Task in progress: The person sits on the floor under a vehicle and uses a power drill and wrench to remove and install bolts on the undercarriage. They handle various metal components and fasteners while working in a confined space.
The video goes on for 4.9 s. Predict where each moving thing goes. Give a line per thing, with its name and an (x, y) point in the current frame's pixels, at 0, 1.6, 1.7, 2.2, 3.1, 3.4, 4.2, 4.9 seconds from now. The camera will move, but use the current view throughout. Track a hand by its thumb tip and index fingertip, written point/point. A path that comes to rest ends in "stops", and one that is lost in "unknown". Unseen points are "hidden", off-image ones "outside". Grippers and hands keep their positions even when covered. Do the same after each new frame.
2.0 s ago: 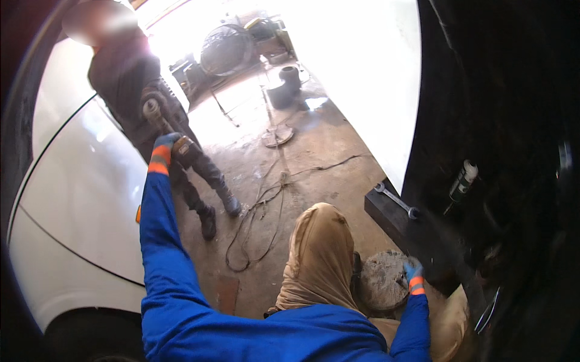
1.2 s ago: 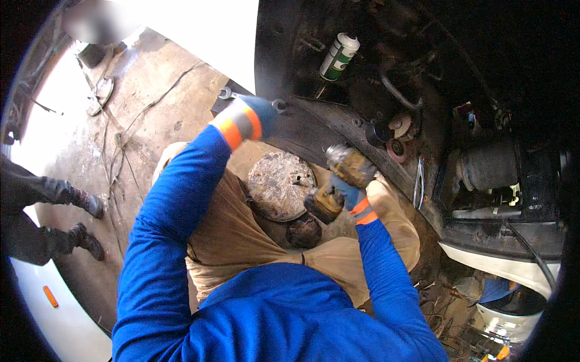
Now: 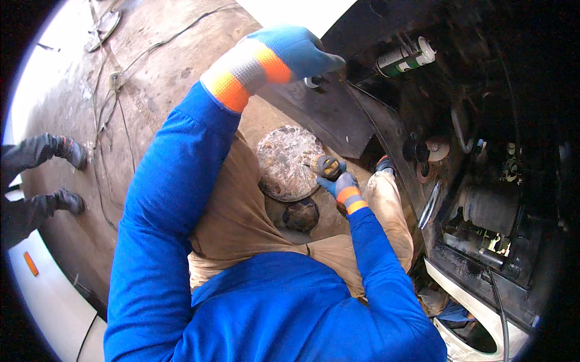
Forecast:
yellow cordless impact wrench: (333, 176) (328, 182) (328, 182) (330, 182) (357, 186) (329, 174) (330, 180) (330, 180)
long chrome socket: (309, 164) (307, 163) (307, 163) (308, 163) (296, 146) (296, 146) (344, 150) (382, 154)
left hand: (337, 65)/(318, 59) (352, 71)/(322, 67) (352, 71)/(323, 66) (358, 71)/(331, 65) (326, 74)/(316, 70) (322, 75)/(313, 72) (299, 55)/(296, 54) (346, 140)/(350, 125)
right hand: (318, 181)/(334, 166) (313, 177)/(320, 178) (313, 176)/(320, 178) (316, 175)/(322, 179) (346, 186)/(346, 175) (323, 182)/(333, 171) (269, 120)/(270, 113) (364, 155)/(384, 150)

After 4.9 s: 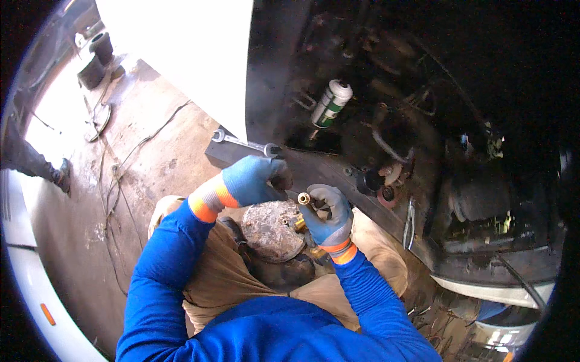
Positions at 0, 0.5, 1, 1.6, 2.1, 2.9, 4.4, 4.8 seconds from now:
long chrome socket: (304, 199) (318, 218) (325, 222) (513, 184) (517, 172) stops
left hand: (282, 197)/(283, 184) (308, 228)/(303, 212) (295, 218)/(289, 218) (345, 189)/(342, 184) (349, 188)/(340, 175) (345, 190)/(333, 175) (338, 188)/(334, 173) (351, 189)/(342, 175)
right hand: (304, 204)/(314, 195) (323, 221)/(331, 213) (326, 232)/(333, 217) (506, 184)/(506, 177) (523, 172)/(523, 170) (518, 163)/(521, 169) (521, 161)/(524, 170) (521, 160)/(525, 175)

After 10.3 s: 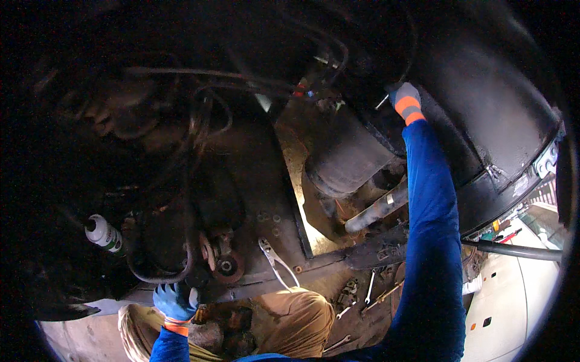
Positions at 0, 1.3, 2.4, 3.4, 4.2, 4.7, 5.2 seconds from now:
yellow cordless impact wrench: (220, 315) (220, 315) (211, 304) (293, 333) (299, 334) (370, 282) (444, 87)
long chrome socket: (382, 102) (379, 97) (398, 108) stops
left hand: (194, 286)/(180, 275) (195, 284)/(180, 277) (181, 270)/(177, 263) (182, 266)/(176, 267) (185, 267)/(178, 267) (181, 268)/(175, 267) (186, 270)/(179, 268)
right hand: (387, 82)/(394, 85) (383, 86)/(386, 89) (212, 323)/(210, 318) (292, 335)/(291, 324) (301, 332)/(295, 328) (366, 292)/(367, 280) (428, 80)/(433, 89)

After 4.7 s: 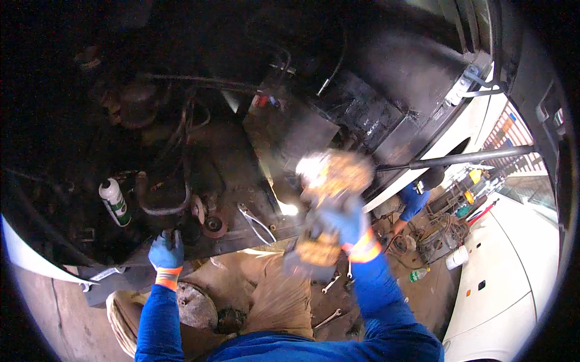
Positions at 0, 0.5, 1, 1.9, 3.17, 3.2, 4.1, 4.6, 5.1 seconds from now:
yellow cordless impact wrench: (326, 204) (375, 75) (359, 85) (356, 81) (354, 81) (355, 82) (353, 80) (353, 80) (350, 71)
left hand: (179, 233)/(174, 234) (182, 236)/(176, 235) (181, 239)/(174, 237) (181, 246)/(172, 240) stops
right hand: (325, 210)/(323, 202) (359, 72)/(366, 78) (344, 78)/(355, 80) (357, 84)/(363, 79) (360, 83)/(359, 78) (360, 82)/(359, 77) (361, 85)/(361, 81) (363, 82)/(362, 79) (355, 66)/(356, 64)

